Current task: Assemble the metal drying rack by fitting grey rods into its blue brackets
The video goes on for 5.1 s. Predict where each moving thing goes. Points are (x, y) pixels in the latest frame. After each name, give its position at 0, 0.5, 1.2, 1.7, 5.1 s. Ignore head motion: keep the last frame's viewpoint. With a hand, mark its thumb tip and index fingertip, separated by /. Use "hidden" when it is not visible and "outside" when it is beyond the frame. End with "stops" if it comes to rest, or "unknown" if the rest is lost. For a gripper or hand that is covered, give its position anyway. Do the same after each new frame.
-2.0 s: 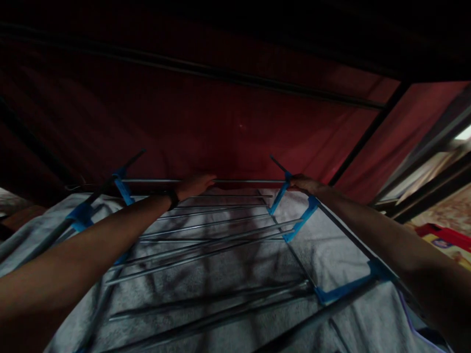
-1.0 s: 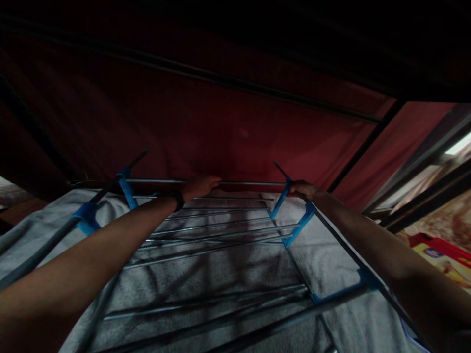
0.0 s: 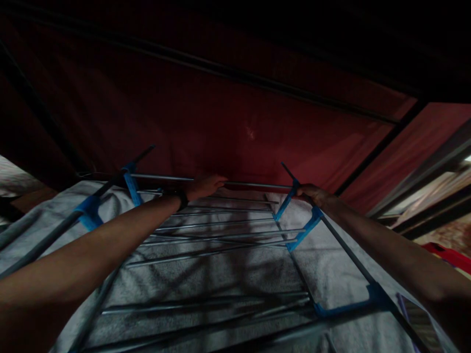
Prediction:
metal drying rack frame with blue brackets: (227, 250) (227, 248) (225, 245) (219, 252) (218, 261)
grey metal rod: (213, 182) (213, 182) (212, 181) (210, 182) (203, 190)
left hand: (223, 183)/(228, 181) (226, 183)/(226, 185) (226, 184)/(223, 186) (223, 189)/(230, 179) (130, 254)/(115, 270)
right hand: (295, 195)/(297, 189) (296, 183)/(295, 187) (296, 181)/(293, 183) (289, 180)/(292, 185) (204, 282)/(200, 279)

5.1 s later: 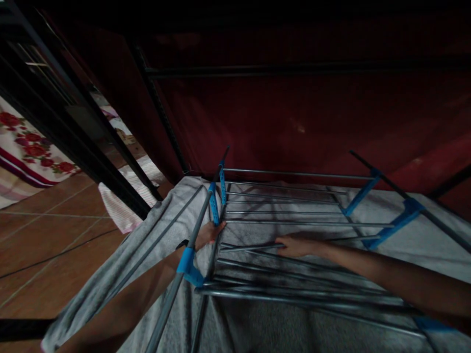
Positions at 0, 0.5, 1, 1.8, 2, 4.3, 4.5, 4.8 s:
metal drying rack frame with blue brackets: (291, 240) (285, 245) (290, 244) (299, 241) (295, 243) (292, 236) (301, 243) (300, 243)
grey metal rod: (302, 223) (302, 223) (303, 220) (309, 221) (305, 221) (301, 221) (310, 220) (311, 217)
right hand: (281, 254)/(276, 252) (280, 253)/(276, 249) (282, 228)/(270, 228) (274, 223)/(272, 225) (271, 223)/(271, 224) (248, 223)/(239, 220) (245, 223)/(238, 219) (244, 217)/(237, 213)

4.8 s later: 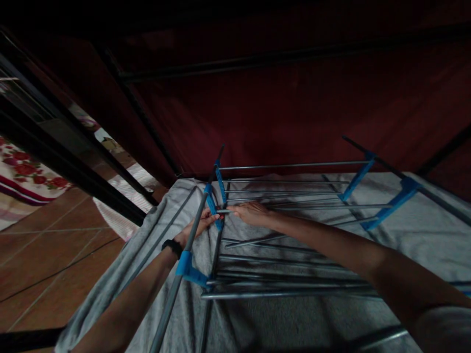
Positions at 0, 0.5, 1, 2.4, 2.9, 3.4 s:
grey metal rod: (291, 232) (291, 232) (291, 232) (295, 230) (293, 227) (292, 221)
right hand: (235, 214)/(228, 211) (234, 213)/(226, 208) (233, 213)/(226, 209) (272, 238)/(265, 239) (262, 231)/(260, 233) (264, 225)/(261, 225)

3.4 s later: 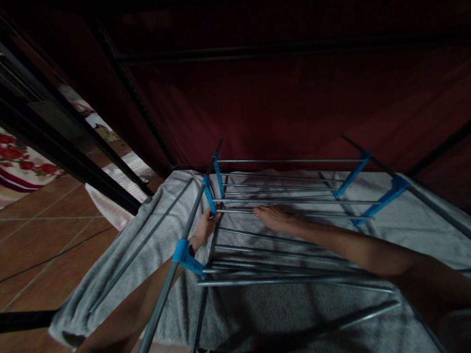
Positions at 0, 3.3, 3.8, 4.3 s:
metal drying rack frame with blue brackets: (286, 226) (275, 230) stops
grey metal rod: (287, 214) (282, 229) (282, 222) (279, 222)
left hand: (222, 214)/(220, 211) (247, 230)/(248, 229) (244, 230)/(245, 229) (240, 231)/(242, 230)
right hand: (259, 218)/(256, 218) (353, 219)/(354, 220) unknown

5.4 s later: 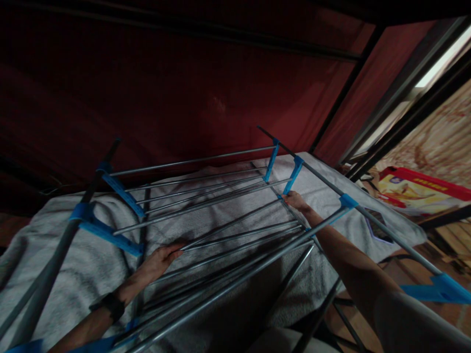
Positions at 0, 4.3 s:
left hand: (182, 252)/(186, 248) (182, 243)/(191, 238)
right hand: (283, 196)/(285, 201) (252, 214)/(251, 201)

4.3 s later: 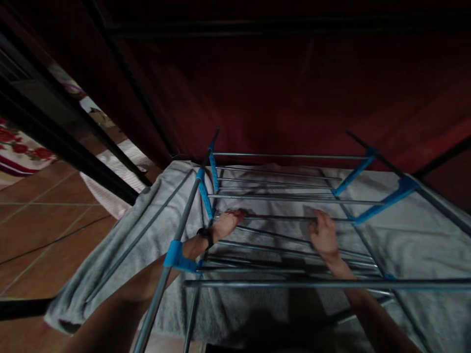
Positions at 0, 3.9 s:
metal drying rack frame with blue brackets: (281, 224) (291, 222)
left hand: (241, 220)/(248, 219) (228, 219)/(224, 217)
right hand: (312, 222)/(314, 209) (268, 271)/(265, 271)

